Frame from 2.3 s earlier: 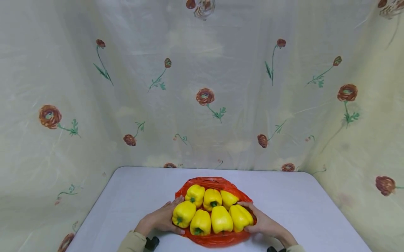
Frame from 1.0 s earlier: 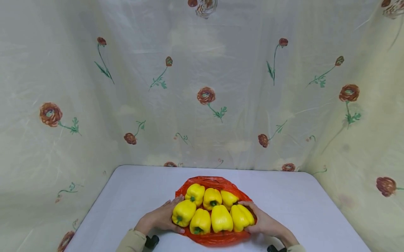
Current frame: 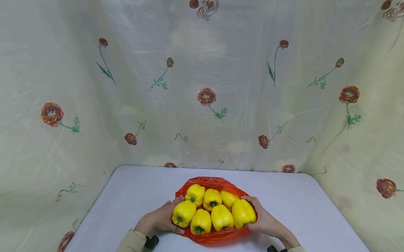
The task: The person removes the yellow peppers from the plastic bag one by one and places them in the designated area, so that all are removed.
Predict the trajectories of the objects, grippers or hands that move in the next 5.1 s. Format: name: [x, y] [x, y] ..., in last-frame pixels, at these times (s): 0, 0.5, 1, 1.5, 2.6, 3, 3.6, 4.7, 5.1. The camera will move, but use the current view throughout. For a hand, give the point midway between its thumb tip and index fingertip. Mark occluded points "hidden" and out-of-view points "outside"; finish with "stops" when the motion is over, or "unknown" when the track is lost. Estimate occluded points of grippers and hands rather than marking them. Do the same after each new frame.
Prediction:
yellow bell pepper: [243, 213] [244, 210] [245, 204] [246, 201] [259, 197] [262, 192] [267, 189] [267, 193] [266, 196]
right hand: [243, 205] [244, 202] [246, 197] [248, 194] [258, 190] [262, 185] [266, 182] [267, 187] [266, 189]

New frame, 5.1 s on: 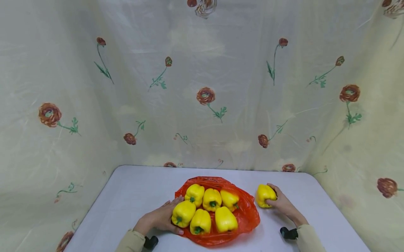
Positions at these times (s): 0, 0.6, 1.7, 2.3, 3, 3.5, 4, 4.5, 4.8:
right hand: [266, 189] [267, 187] [272, 186] [270, 182] [258, 187] [246, 194] [233, 202] [228, 208] [227, 210]

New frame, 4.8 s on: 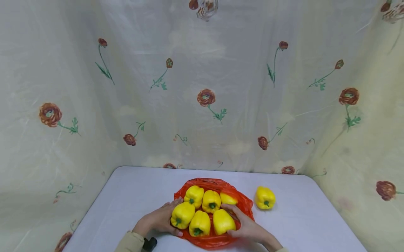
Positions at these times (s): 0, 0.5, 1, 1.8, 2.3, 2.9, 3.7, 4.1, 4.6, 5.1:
yellow bell pepper: [223, 222] [222, 225] [222, 225] [224, 222] [228, 217] [237, 210] [259, 199] [269, 195] [279, 193] [284, 195]
right hand: [226, 211] [225, 215] [225, 214] [227, 211] [230, 207] [239, 201] [259, 191] [269, 186] [278, 185] [283, 186]

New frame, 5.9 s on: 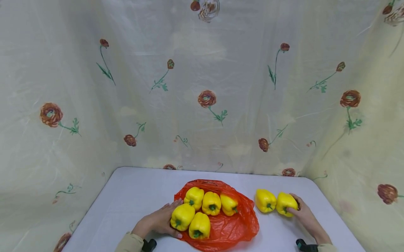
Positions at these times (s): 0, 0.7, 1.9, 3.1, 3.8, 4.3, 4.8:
right hand: [286, 195] [285, 197] [287, 193] [289, 190] [280, 184] [268, 189] [257, 193]

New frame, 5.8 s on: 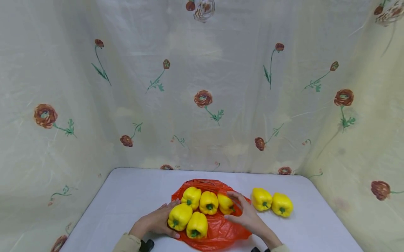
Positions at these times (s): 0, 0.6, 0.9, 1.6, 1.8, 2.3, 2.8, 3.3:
right hand: [228, 198] [212, 204] [208, 206] [204, 211] [203, 212] [202, 215] stops

